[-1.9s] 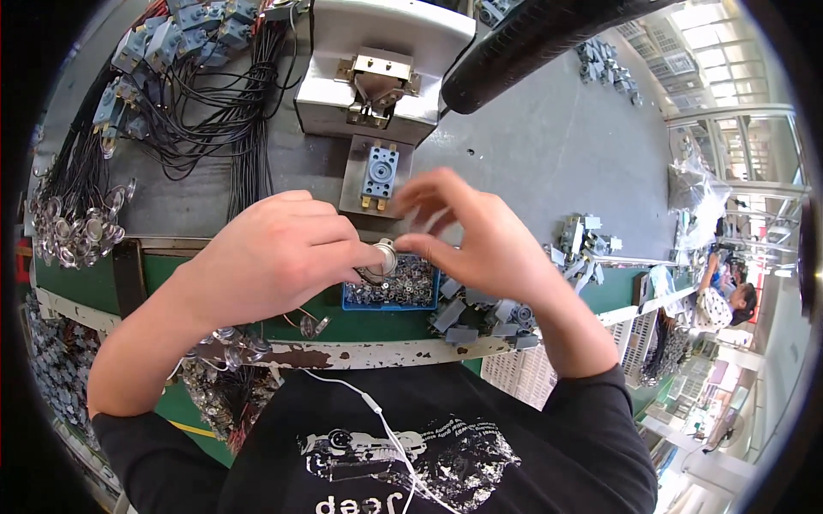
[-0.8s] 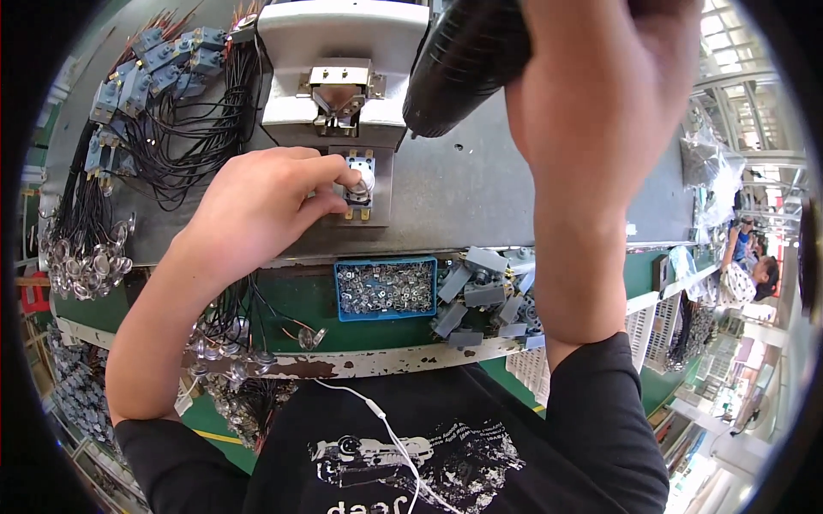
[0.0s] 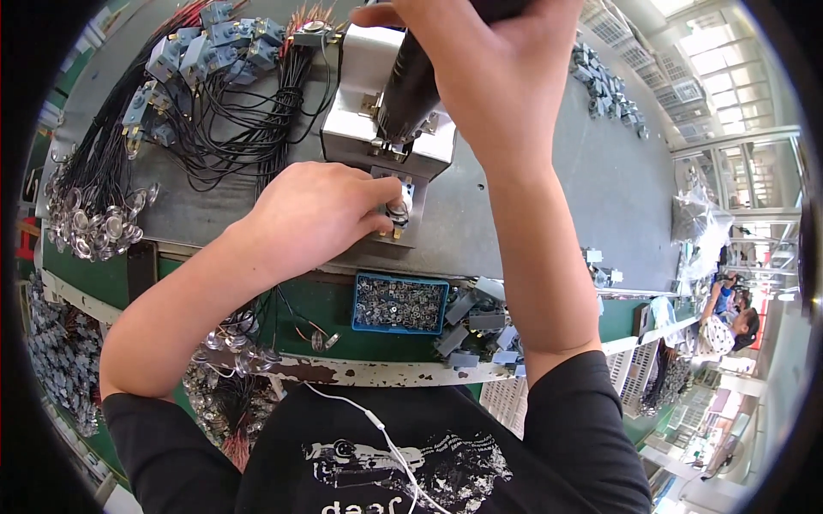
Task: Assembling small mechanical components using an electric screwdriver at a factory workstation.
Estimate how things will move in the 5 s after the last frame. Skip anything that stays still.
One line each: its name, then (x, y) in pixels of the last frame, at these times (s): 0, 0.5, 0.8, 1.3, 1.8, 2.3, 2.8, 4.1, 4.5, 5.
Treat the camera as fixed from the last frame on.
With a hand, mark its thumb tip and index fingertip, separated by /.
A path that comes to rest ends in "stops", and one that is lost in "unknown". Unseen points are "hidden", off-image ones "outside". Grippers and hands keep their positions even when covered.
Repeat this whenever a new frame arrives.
black electric screwdriver: (431, 51) (496, 85) (490, 85) (464, 83) (468, 99) (515, 129) (512, 76) (562, 124) (549, 118) (510, 110)
left hand: (383, 225)/(378, 205) (374, 225)/(383, 200) (377, 226)/(385, 199) (375, 225)/(383, 197) (380, 220)/(384, 199) (387, 255)/(397, 237) (388, 322)/(392, 314) (385, 222)/(386, 199) (384, 224)/(391, 191) (387, 219)/(394, 184)
right hand: outside (459, 17)/outside (439, 17)/outside (407, 29)/outside (397, 39)/outside (509, 60)/(583, 33) (568, 3)/(631, 18) (515, 60)/(526, 55) (454, 69)/(475, 59) (423, 78)/(437, 61)

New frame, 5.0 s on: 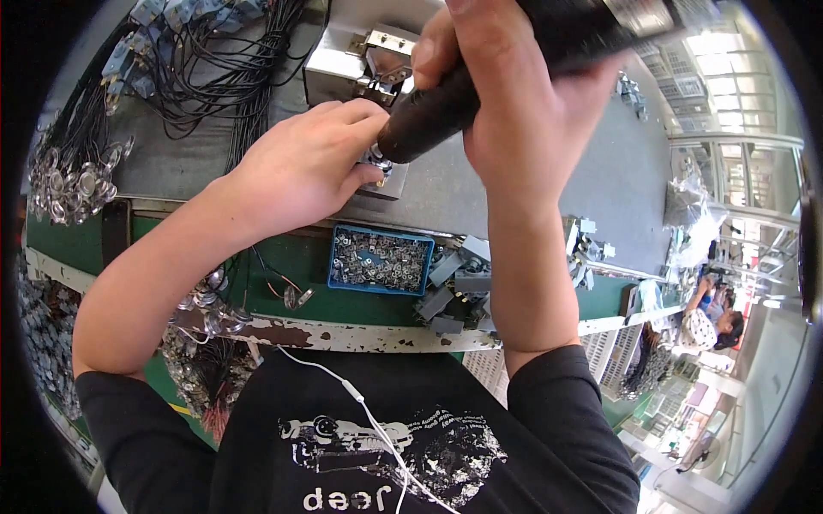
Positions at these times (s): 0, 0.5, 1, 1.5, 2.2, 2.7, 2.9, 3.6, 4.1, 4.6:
black electric screwdriver: (514, 58) (488, 55) (524, 115) (526, 45) stops
blue-gray switch housing: hidden hidden hidden (474, 251) (363, 136) (375, 148) (379, 153) stops
metal disc capsule with black lead: hidden hidden hidden hidden hidden hidden hidden (270, 305) (354, 246) (477, 169)
bundle of black leads with metal discs: (244, 141) (244, 141) (244, 141) (244, 141) (245, 164) (241, 165) (236, 167) (230, 176) (242, 130) (242, 130)
left hand: (372, 171)/(381, 133) (370, 183)/(381, 143) (345, 185)/(380, 152) outside (242, 274)/(249, 268) (221, 276)/(233, 272) (216, 276)/(223, 274) (197, 272)/(208, 271) (304, 205)/(324, 189) (364, 194)/(380, 175)
right hand: outside (383, 40)/(392, 14) (541, 77)/(560, 56) (466, 251)/(475, 236) (383, 177)/(352, 143) (375, 177)/(383, 148) (379, 185)/(385, 150) (261, 224)/(266, 213) (380, 235)/(364, 203) (443, 181)/(471, 130)

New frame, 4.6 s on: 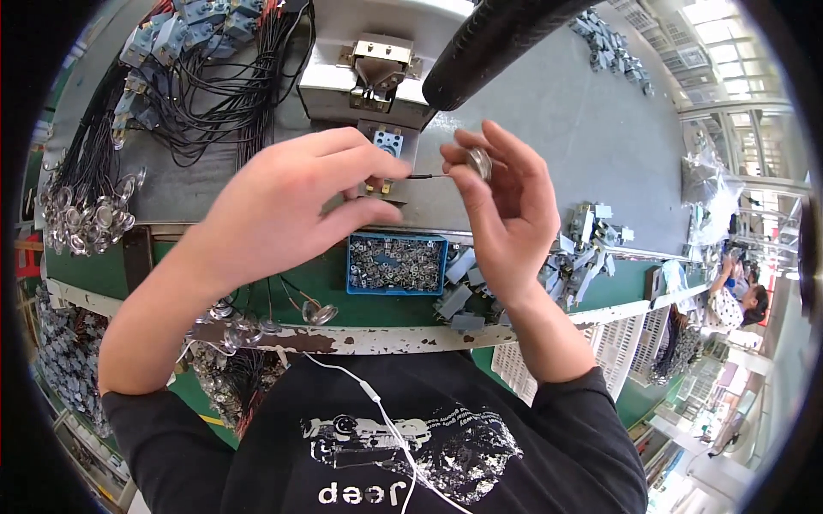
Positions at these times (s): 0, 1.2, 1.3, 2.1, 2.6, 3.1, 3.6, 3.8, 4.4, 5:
black electric screwdriver: (502, 36) (502, 36) (502, 36) (503, 43) outside outside (489, 24) (486, 21) (455, 20) (452, 39)
metal disc capsule with black lead: (477, 163) (393, 226) (386, 228) (387, 156) (381, 158) (387, 159) (385, 160) (385, 162) (388, 159) (382, 163)
left hand: (369, 199)/(383, 179) (356, 253)/(367, 251) (359, 253)/(370, 244) (356, 173)/(369, 152) (378, 180)/(367, 163) stops
right hand: (446, 178)/(466, 125) (386, 245)/(369, 215) (402, 235)/(382, 204) outside unknown

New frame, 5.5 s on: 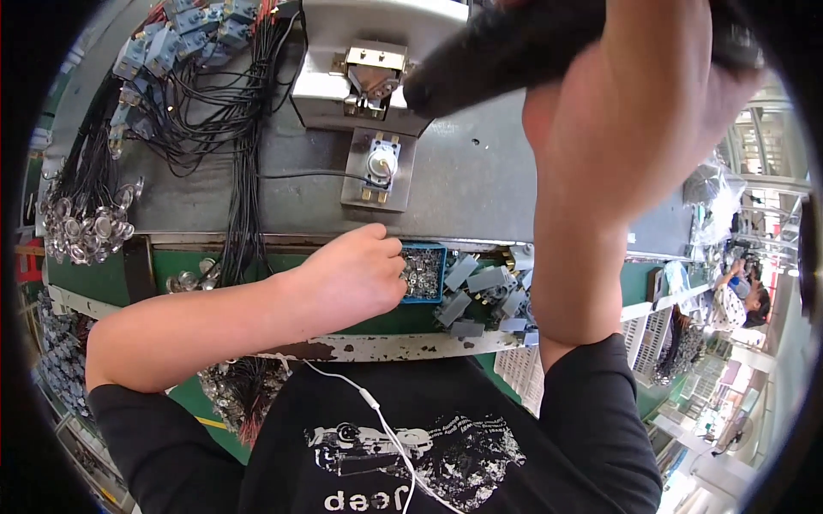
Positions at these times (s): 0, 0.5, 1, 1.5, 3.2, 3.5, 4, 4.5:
black electric screwdriver: (553, 41) outside (482, 32) (546, 58) (416, 42) stops
blue-gray switch housing: hidden hidden hidden hidden (457, 277) (461, 274) (448, 224) (383, 156)
metal disc capsule with black lead: hidden hidden hidden hidden hidden hidden (310, 348) (371, 257)
left hand: (372, 292)/(373, 289) (388, 284)/(396, 279) (371, 190)/(365, 181) (375, 190)/(370, 160) (171, 21)/outside (239, 150)/(246, 131) (264, 267)/(268, 255) (284, 183)/(296, 174)

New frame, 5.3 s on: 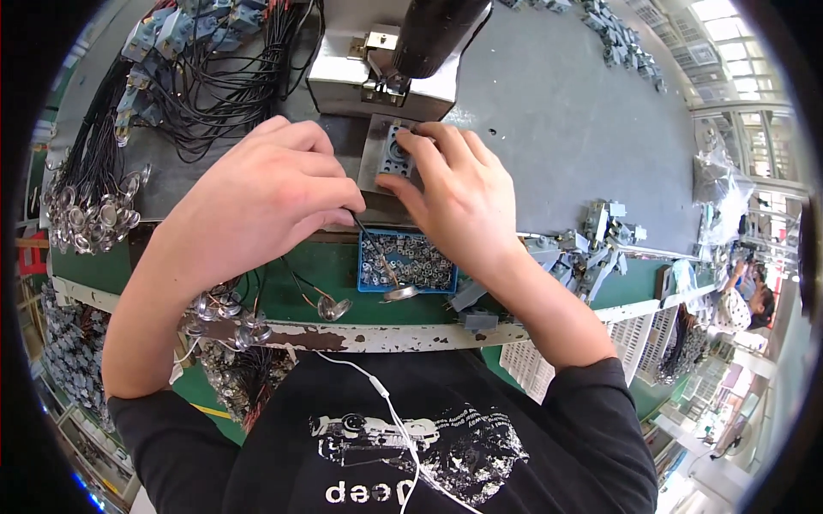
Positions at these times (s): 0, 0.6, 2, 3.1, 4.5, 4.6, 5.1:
black electric screwdriver: (435, 28) (435, 28) (435, 28) (430, 15) (505, 13) stops
metal disc capsule with black lead: (401, 293) (454, 186) (401, 201) (401, 147) (395, 151) (395, 151) (400, 156)
left hand: (339, 221)/(347, 203) (354, 172)/(364, 161) (360, 221)/(377, 227) (377, 168)/(384, 149) (381, 172)/(383, 153) stops
right hand: (397, 183)/(409, 129) (428, 229)/(434, 166) (407, 202)/(381, 182) outside outside outside outside

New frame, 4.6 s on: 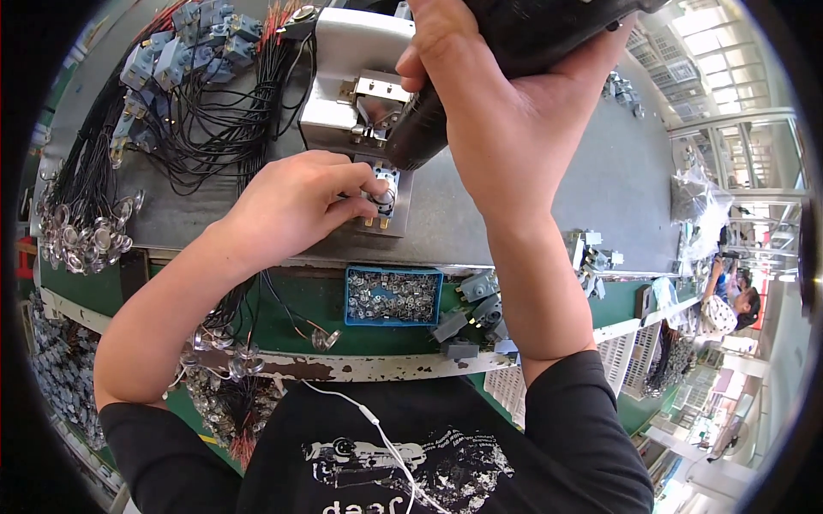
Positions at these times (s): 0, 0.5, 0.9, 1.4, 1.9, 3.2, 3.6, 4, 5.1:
black electric screwdriver: (489, 62) (495, 64) (480, 65) (425, 105) (513, 62) (570, 120) (553, 115) (481, 102) (568, 135)
blue-gray switch housing: (383, 194) (383, 194) (383, 194) (383, 194) (383, 194) (383, 194) (383, 194) (383, 194) (378, 218)
metal disc capsule with black lead: (383, 195) (388, 200) (388, 195) (381, 199) (386, 204) (386, 204) (386, 204) (386, 204) (376, 226)
left hand: (369, 211)/(373, 192) (370, 214)/(369, 194) (371, 211)/(369, 193) (370, 212)/(373, 188) (375, 314)/(377, 309) (376, 215)/(369, 204) (379, 212)/(375, 184) (374, 219)/(370, 185) (366, 242)/(384, 207)
right hand: outside (389, 9)/outside (372, 46)/outside (346, 45)/outside outside (470, 67)/outside (392, 83)/(481, 4) (366, 75)/(416, 24) (445, 126)/(472, 75)

